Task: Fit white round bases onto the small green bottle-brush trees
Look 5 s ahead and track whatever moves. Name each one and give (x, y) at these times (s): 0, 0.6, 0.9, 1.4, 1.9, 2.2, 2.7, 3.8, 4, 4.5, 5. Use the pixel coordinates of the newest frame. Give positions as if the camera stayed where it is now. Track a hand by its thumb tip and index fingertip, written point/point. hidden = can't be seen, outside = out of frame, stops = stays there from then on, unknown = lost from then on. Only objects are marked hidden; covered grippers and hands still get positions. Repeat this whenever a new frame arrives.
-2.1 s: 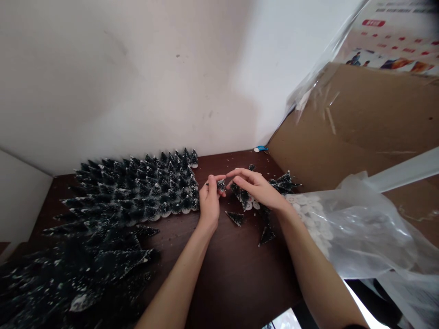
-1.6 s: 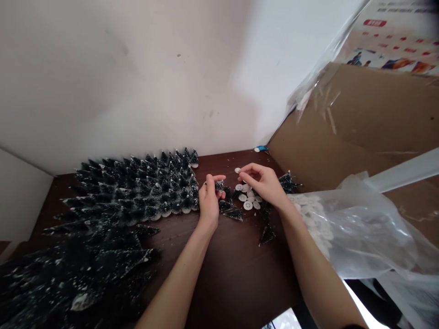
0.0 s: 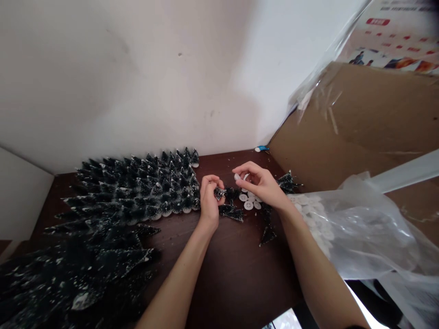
small green bottle-brush tree: (219, 193) (229, 182) (231, 184) stops
white round base: (237, 177) (238, 172) (239, 173) (238, 177) (239, 179) (239, 179) (239, 179) (237, 181) (237, 180) (236, 183) (237, 191)
left hand: (219, 184)/(217, 181) (226, 181)/(223, 179) (228, 182)/(225, 180) stops
right hand: (236, 181)/(233, 173) (239, 173)/(236, 170) (237, 173)/(235, 171) (237, 174)/(234, 174) (237, 175)/(235, 176) (236, 176)/(235, 178) (236, 175)/(235, 177) (234, 180)/(233, 178) (234, 180)/(233, 178) (235, 183)/(234, 179) (236, 197)/(232, 176)

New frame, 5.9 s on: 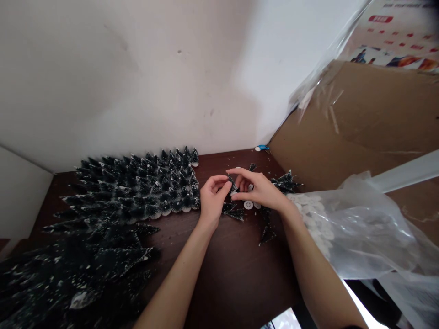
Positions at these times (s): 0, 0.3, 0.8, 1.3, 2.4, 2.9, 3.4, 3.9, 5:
small green bottle-brush tree: (233, 183) (232, 183) (236, 171) (204, 173) (199, 167) (198, 166) stops
white round base: (234, 195) (234, 195) (235, 180) (202, 174) hidden hidden (198, 169) stops
small green bottle-brush tree: hidden hidden hidden hidden hidden hidden (234, 193) (237, 193) (221, 185)
white round base: hidden hidden hidden hidden hidden hidden hidden (243, 187) (234, 184)
left hand: (232, 183)/(227, 179) (231, 183)/(228, 179) (226, 181)/(227, 178) (231, 187)/(236, 184) (227, 184)/(226, 181) (227, 183)/(225, 180) (229, 186)/(230, 180) (237, 198)/(244, 185) (227, 183)/(224, 173)
right hand: (230, 198)/(225, 174) (231, 198)/(225, 174) (236, 183)/(238, 156) (211, 170)/(203, 160) (200, 173)/(199, 167) (201, 172)/(200, 163) (244, 176)/(238, 175) (246, 188)/(240, 185) (235, 186)/(232, 181)

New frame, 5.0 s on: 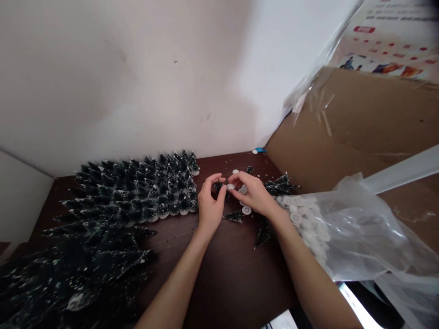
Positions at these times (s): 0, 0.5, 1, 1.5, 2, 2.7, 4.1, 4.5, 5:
left hand: (224, 186)/(221, 176) (228, 187)/(227, 182) (230, 188)/(230, 183) (230, 188)/(230, 183) (230, 188)/(230, 183) (229, 189)/(218, 176) stops

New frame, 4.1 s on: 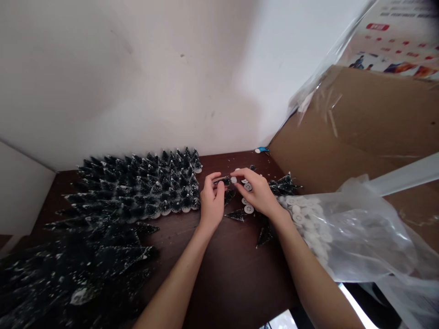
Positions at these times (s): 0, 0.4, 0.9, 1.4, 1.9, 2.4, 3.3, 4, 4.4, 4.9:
small green bottle-brush tree: (224, 181) (224, 181) (224, 181) (224, 181) (224, 180) (229, 178) (234, 172) (198, 171) stops
white round base: (234, 180) (233, 180) (233, 180) (233, 181) (232, 184) (233, 186) (231, 180) (198, 178) stops
left hand: (220, 182)/(220, 175) (221, 182)/(222, 174) (222, 183)/(222, 174) (222, 183)/(222, 174) (225, 183)/(216, 177) (228, 183)/(225, 179) (223, 183)/(225, 177) (231, 196)/(236, 188) (230, 197)/(234, 194) (231, 195)/(236, 194)
right hand: (237, 182)/(231, 178) (237, 183)/(230, 178) (237, 182)/(230, 178) (237, 183)/(231, 179) (234, 187)/(228, 178) (234, 188)/(226, 170) (233, 184)/(236, 160) (207, 177)/(199, 162) (203, 181)/(199, 171) (204, 181)/(199, 172)

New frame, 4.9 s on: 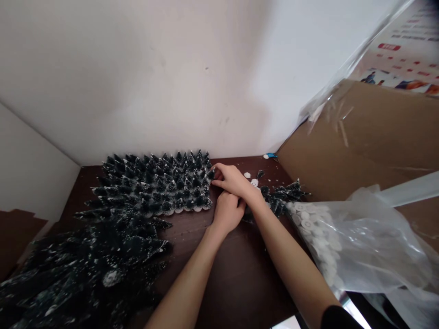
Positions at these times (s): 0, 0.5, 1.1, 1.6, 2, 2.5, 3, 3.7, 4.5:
small green bottle-brush tree: hidden hidden (249, 201) (252, 199) (248, 198) (249, 200) (244, 190) (264, 204) (279, 205)
white round base: hidden hidden (253, 192) (252, 192) (247, 190) (246, 190) (250, 181) (253, 176) (253, 177)
left hand: (240, 198)/(245, 197) (248, 204)/(255, 201) (239, 206)/(252, 200) (237, 206)/(250, 196) (237, 200)/(246, 192) (235, 207)/(245, 197) (233, 195)/(242, 184) (249, 198)/(252, 190) (256, 200)/(245, 196)
right hand: (215, 183)/(210, 173) (253, 188)/(248, 185) (251, 194)/(247, 190) (253, 194)/(248, 190) (249, 189)/(246, 189) (245, 191)/(242, 186) (247, 181)/(245, 176) (252, 177)/(250, 170) (255, 174)/(253, 173)

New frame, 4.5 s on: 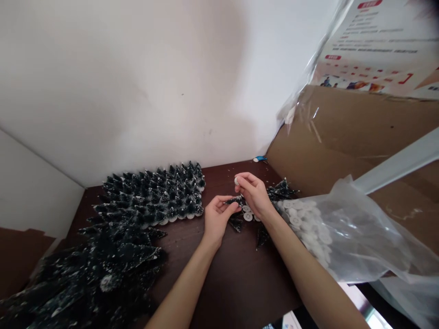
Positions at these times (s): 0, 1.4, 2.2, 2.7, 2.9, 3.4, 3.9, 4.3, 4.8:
small green bottle-brush tree: (237, 201) (230, 195) stops
white round base: (237, 181) (236, 188) (235, 188) (236, 187) (236, 188) (236, 189) stops
left hand: (240, 202)/(233, 200) (228, 194)/(223, 200) stops
right hand: (236, 178)/(237, 178) (232, 183)/(237, 189) (232, 184)/(235, 189) (232, 184)/(235, 189) (232, 184)/(236, 189) (233, 183)/(236, 189) (231, 185)/(235, 191) stops

